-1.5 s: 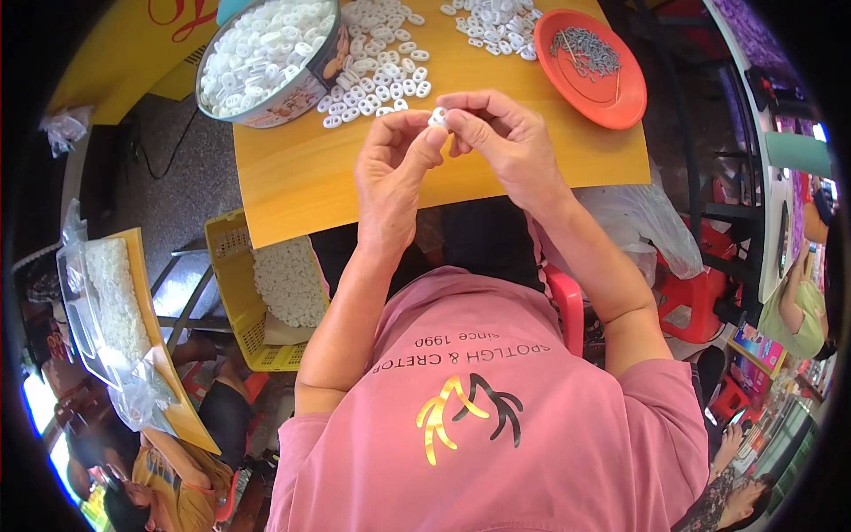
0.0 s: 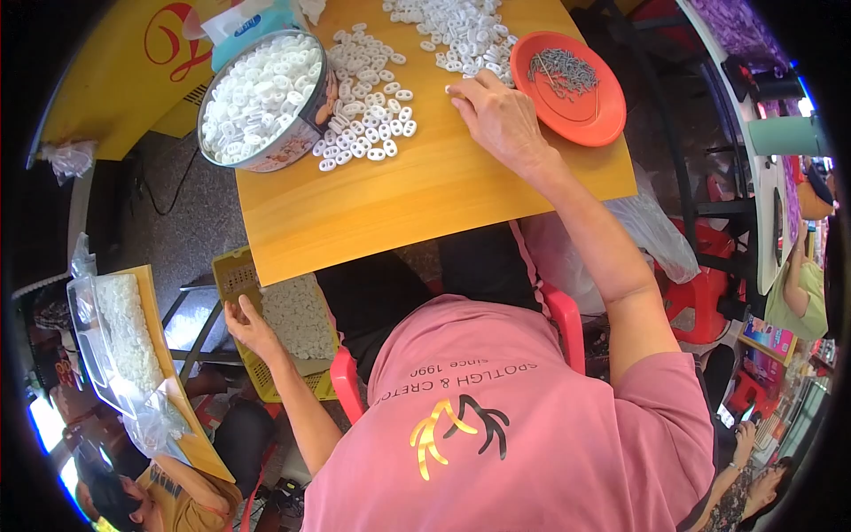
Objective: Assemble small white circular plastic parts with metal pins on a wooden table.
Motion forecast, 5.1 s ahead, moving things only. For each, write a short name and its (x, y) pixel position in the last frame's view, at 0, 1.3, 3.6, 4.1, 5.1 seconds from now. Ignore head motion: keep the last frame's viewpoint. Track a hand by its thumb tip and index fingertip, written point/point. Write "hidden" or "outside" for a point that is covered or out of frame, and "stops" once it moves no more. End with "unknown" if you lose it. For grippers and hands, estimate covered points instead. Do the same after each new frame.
small white plastic insert: (449, 89) (477, 151) hidden (472, 158) (463, 153)
left hand: (241, 298)/(226, 298) (474, 152)/(474, 151) unknown
right hand: (462, 99)/(459, 89) (511, 137)/(514, 135) (580, 104)/(582, 99) (578, 102)/(577, 105) (483, 142)/(475, 147)

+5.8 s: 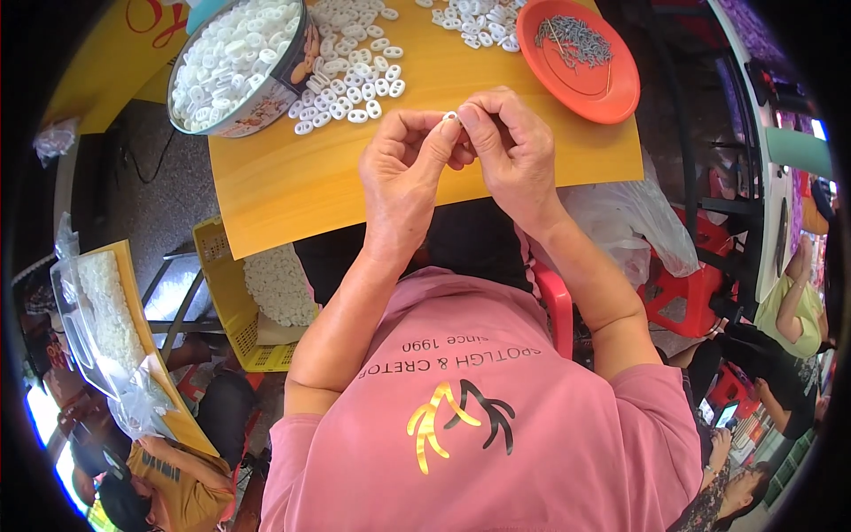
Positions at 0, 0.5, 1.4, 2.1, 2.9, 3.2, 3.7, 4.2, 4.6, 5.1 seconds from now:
small white plastic insert: (451, 118) (444, 117) (407, 136) (394, 134) (397, 129) (407, 126) (427, 120) (430, 121) (428, 121) hidden
white oval plastic shell: hidden hidden hidden (424, 82) (433, 87) (436, 100) (450, 106) (451, 112) (434, 115) (419, 149)
small metal pin: (458, 115) (455, 114) (419, 133) (405, 130) (408, 122) (418, 120) (438, 117) (440, 120) hidden hidden
left hand: (453, 122)/(452, 121) (441, 119)/(444, 122) (407, 140)/(409, 141) (390, 138)/(396, 136) (396, 131)/(400, 132) unknown
right hand: (467, 109)/(469, 115) (468, 110)/(471, 100) (428, 118)/(436, 118) (439, 91)/(436, 79) (441, 87)/(442, 81) (450, 97)/(436, 97) (469, 106)/(452, 92) (462, 117)/(452, 100) (450, 123)/(440, 108) (443, 140)/(423, 88)

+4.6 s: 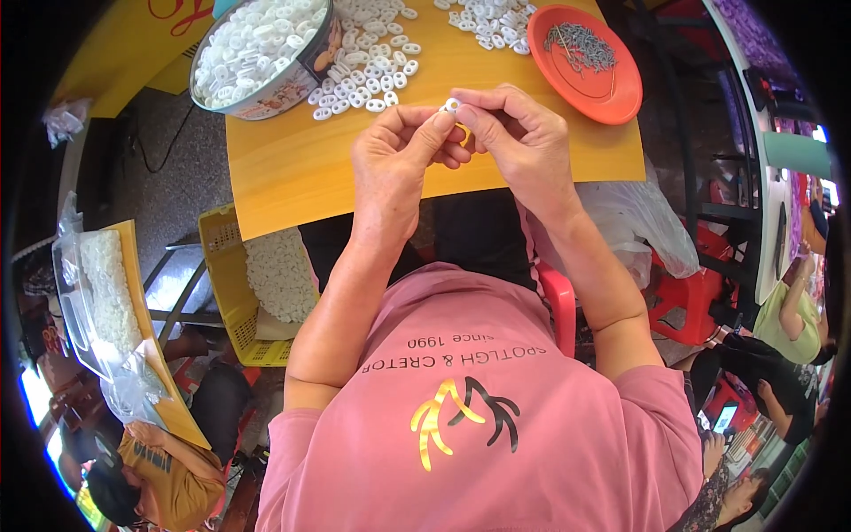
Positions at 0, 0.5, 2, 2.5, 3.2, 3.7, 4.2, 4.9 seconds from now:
white oval plastic shell: (452, 105) (437, 134) hidden hidden hidden hidden hidden hidden
small white plastic insert: hidden hidden (474, 69) (464, 82) (477, 107) (475, 108) (475, 106) (465, 108)
left hand: (447, 113)/(447, 119) (434, 140)/(453, 115) (232, 249)/(212, 240) (412, 131)/(413, 107) (469, 109)/(473, 107) (465, 109)/(468, 106) (466, 105)/(469, 104) (458, 110)/(460, 108)
right hand: (466, 112)/(458, 99) (460, 125)/(442, 80) (488, 73)/(490, 66) (475, 81)/(478, 76) (560, 87)/(561, 85) (586, 75)/(592, 76) (550, 84)/(536, 73) (487, 100)/(476, 101)

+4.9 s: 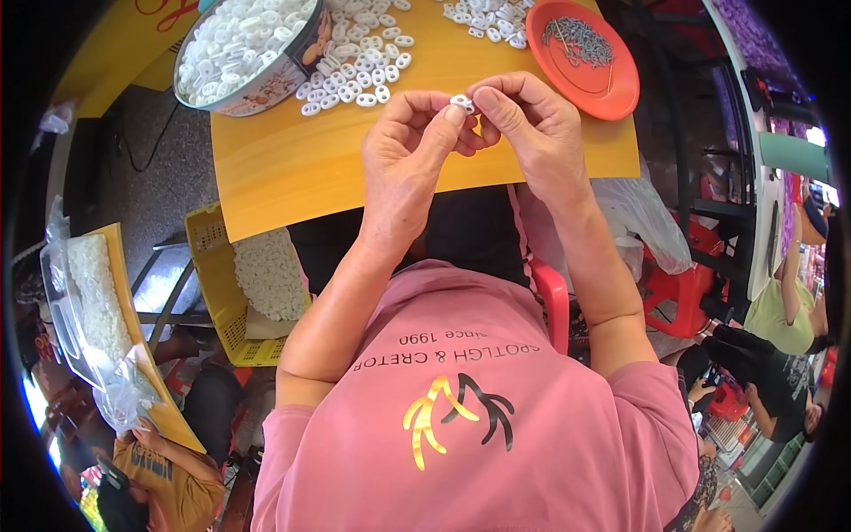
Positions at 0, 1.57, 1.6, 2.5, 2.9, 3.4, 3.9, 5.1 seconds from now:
small white plastic insert: (461, 104) (449, 106) (448, 107) (417, 130) (352, 130) (378, 116) (417, 100) (419, 103)
small metal pin: hidden hidden hidden (423, 132) (360, 122) (387, 108) (426, 95) hidden
white oval plastic shell: (383, 94) (383, 94) (383, 94) (383, 94) (383, 94) (418, 84) (435, 84) (426, 96)
left hand: (454, 105)/(456, 104) (453, 109)/(451, 110) (450, 109)/(449, 111) (420, 137)/(417, 138) (350, 136)/(353, 133) (373, 118)/(378, 119) (413, 102)/(417, 106) (420, 109)/(419, 109)
right hand: (485, 95)/(473, 96) (467, 99)/(469, 105) (466, 100)/(469, 106) (428, 124)/(435, 125) (382, 100)/(387, 91) (425, 89)/(418, 79) (450, 85)/(439, 75) (441, 99)/(436, 91)

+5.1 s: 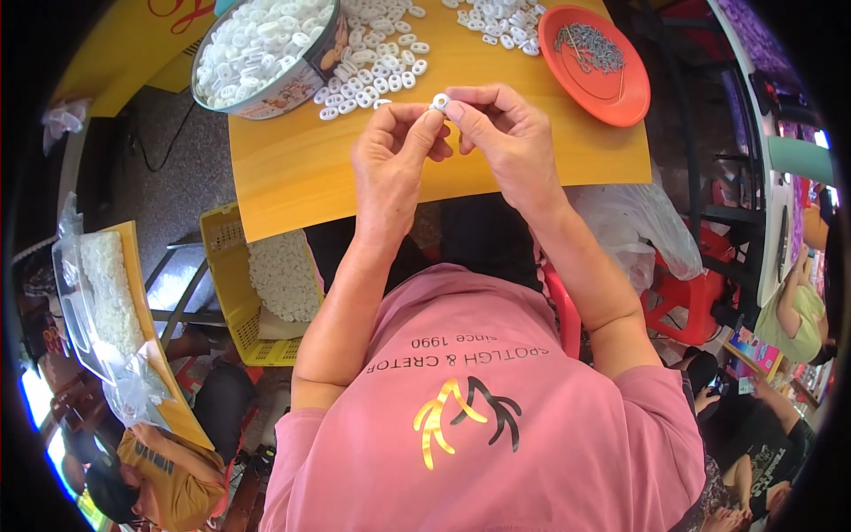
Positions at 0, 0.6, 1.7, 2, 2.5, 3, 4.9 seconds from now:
white oval plastic shell: (441, 102) (418, 123) hidden hidden hidden hidden hidden
small white plastic insert: hidden hidden (471, 60) (471, 62) (457, 89) (498, 110) hidden
left hand: (435, 116)/(434, 115) (413, 129)/(442, 115) (224, 270)/(208, 272) (264, 228)/(247, 210) (448, 130)/(446, 112) (487, 116)/(488, 108) unknown
right hand: (456, 106)/(451, 97) (444, 129)/(441, 82) (480, 64)/(485, 59) (478, 61)/(481, 56) (468, 88)/(466, 86) (528, 113)/(519, 110) (592, 82)/(595, 77)

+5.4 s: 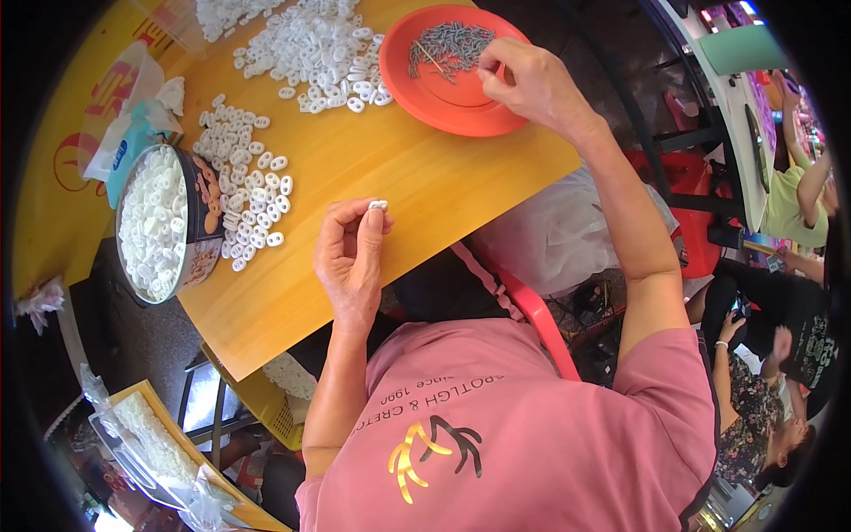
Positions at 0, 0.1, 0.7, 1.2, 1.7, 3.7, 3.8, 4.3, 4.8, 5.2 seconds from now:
small white plastic insert: (379, 205) (379, 205) (378, 205) (380, 205) (368, 201) (340, 248) (333, 252) (277, 289) (286, 270) (292, 257)
small metal pin: hidden hidden hidden hidden hidden hidden hidden (278, 280) (287, 260) (295, 248)
white oval plastic shell: (275, 239) (275, 239) (275, 239) (275, 239) (275, 239) (275, 239) (275, 239) (272, 239) (289, 243) (307, 250)
right hand: (491, 73)/(495, 68) (496, 75)/(498, 70) (505, 98)/(500, 92) (500, 98)/(503, 89) (445, 130)/(427, 121) (341, 247)/(344, 242) (332, 252)/(336, 248) (276, 242)/(279, 227) (288, 233)/(289, 227) (316, 242)/(311, 231)

